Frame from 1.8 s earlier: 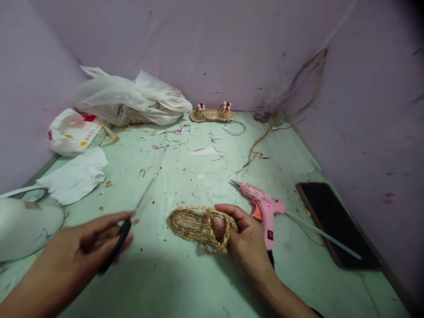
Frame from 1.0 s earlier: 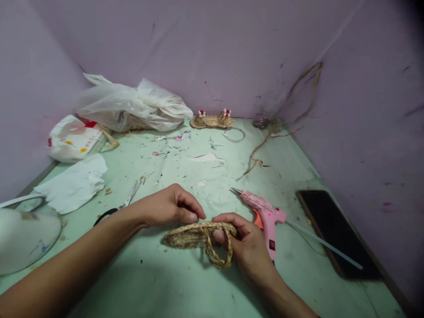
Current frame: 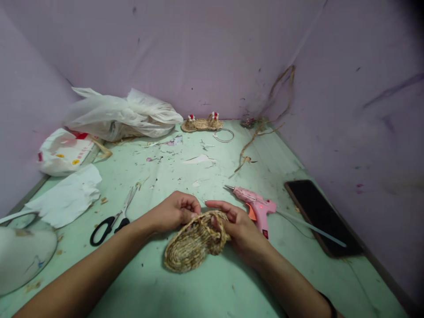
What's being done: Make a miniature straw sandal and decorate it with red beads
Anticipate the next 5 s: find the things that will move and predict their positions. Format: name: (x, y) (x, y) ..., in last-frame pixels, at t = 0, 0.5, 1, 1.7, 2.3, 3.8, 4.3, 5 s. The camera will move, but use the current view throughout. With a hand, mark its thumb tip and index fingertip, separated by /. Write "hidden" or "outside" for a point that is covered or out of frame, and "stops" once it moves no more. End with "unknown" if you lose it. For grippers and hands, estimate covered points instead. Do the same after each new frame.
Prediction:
undecorated woven straw sandal: (196, 240) (197, 234) (195, 236) (196, 238) (194, 242) (196, 240) (198, 260) (199, 250)
left hand: (199, 221)/(198, 218) (183, 221)/(184, 224) (177, 223)/(183, 221) (185, 231)/(180, 241) (189, 233)/(186, 226) (186, 245)/(177, 245) (172, 259)/(174, 264) (187, 248)/(195, 254)
right hand: (211, 220)/(206, 206) (201, 238)/(203, 193) (205, 225)/(201, 207) (202, 226)/(206, 198) (209, 227)/(210, 208) (217, 218)/(211, 208) (232, 245)/(225, 233) (202, 260)/(196, 240)

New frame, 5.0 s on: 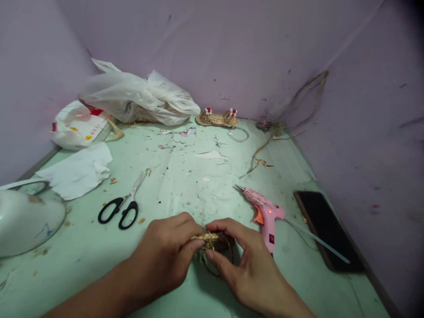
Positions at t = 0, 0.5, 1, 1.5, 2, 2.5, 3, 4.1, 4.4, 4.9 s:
undecorated woven straw sandal: (209, 243) (210, 241) (206, 241) (198, 249) (200, 249) (205, 246) (203, 238) (207, 241) stops
left hand: (197, 239)/(204, 247) (200, 236)/(207, 243) (203, 239)/(207, 245) (205, 240)/(206, 242) (210, 231)/(213, 227) (203, 229)/(209, 230) (192, 225)/(195, 221) (208, 219)/(218, 211) (207, 217)/(218, 211) (191, 221)/(189, 218)
right hand: (211, 253)/(207, 233) (215, 240)/(208, 234) (214, 240)/(210, 240) (215, 245)/(209, 244) (223, 230)/(211, 231) (243, 239)/(236, 236) (225, 238)/(222, 224) (223, 228)/(218, 219) (221, 229)/(221, 223) (246, 222)/(243, 214)

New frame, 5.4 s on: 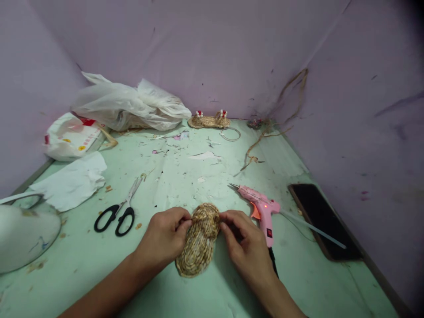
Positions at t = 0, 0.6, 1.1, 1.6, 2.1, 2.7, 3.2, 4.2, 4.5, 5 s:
undecorated woven straw sandal: (199, 239) (198, 238) (198, 243) (198, 243) (201, 244) (184, 239) (186, 251) (190, 249) (187, 245) (181, 245)
left hand: (187, 221)/(191, 226) (188, 219)/(191, 226) (187, 223)/(196, 223) (180, 240)/(179, 239) (181, 247)/(181, 244) (182, 233)/(182, 231) (183, 236)/(186, 235) (182, 238)/(184, 237) (183, 229)/(184, 228) (183, 229)/(185, 230)
right hand: (225, 224)/(218, 220) (221, 224)/(215, 217) (228, 240)/(222, 229) (265, 222)/(271, 226) (225, 229)/(218, 219) (213, 240)/(207, 238) (206, 237)/(202, 236) (204, 245)/(199, 215) (202, 239)/(195, 211) (198, 230)/(188, 203)

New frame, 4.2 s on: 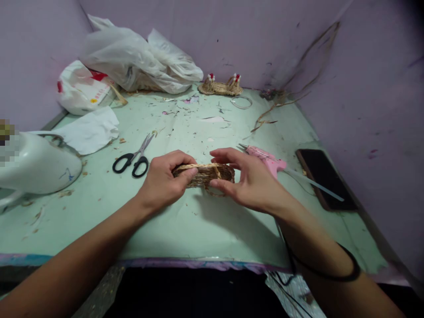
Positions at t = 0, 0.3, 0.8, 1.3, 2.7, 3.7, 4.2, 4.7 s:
undecorated woven straw sandal: (204, 175) (200, 176) (193, 177) (193, 178) (194, 177) (198, 173) stops
pink hot glue gun: (266, 162) (266, 162) (266, 162) (266, 162) (266, 162) (266, 162) (266, 162) (282, 159)
left hand: (196, 170)/(196, 172) (197, 163)/(197, 165) (195, 167)/(197, 169) (196, 169)/(195, 168) (174, 151)/(168, 151) (188, 171)/(188, 164) (188, 164)/(186, 158) (185, 164)/(185, 161)
right hand: (214, 179)/(211, 156) (212, 176)/(206, 155) (209, 170)/(200, 148) (207, 170)/(198, 149) (208, 170)/(204, 148) (204, 164)/(210, 143) (269, 175)/(281, 193) (269, 175)/(267, 172)

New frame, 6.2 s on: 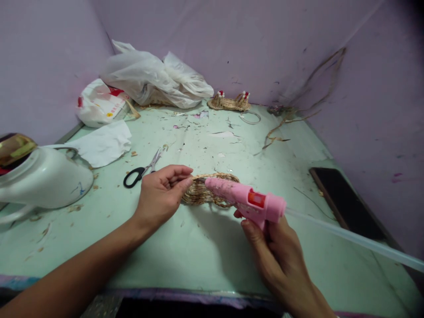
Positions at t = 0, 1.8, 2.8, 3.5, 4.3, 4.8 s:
undecorated woven straw sandal: (207, 191) (210, 193) (210, 193) (214, 193) (216, 194) (218, 193)
pink hot glue gun: (252, 201) (280, 214) (287, 222) (281, 210) stops
left hand: (193, 181)/(192, 176) (190, 185)/(194, 188) (191, 185)/(194, 188) (196, 188)/(201, 187) (203, 187)/(202, 191) (210, 186)/(212, 191)
right hand: (246, 222)/(240, 216) (270, 236)/(261, 212) (276, 242)/(270, 228) (277, 231)/(272, 226) (279, 232)/(275, 240) (278, 230)/(269, 222)

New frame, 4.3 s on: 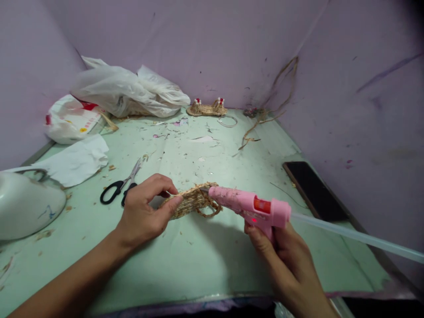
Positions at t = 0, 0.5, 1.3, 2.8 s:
left hand: (178, 195)/(178, 199) (186, 193)/(189, 197) stops
right hand: (251, 229)/(249, 237) (249, 227)/(243, 220) (247, 228)/(240, 221) (248, 226)/(242, 227)

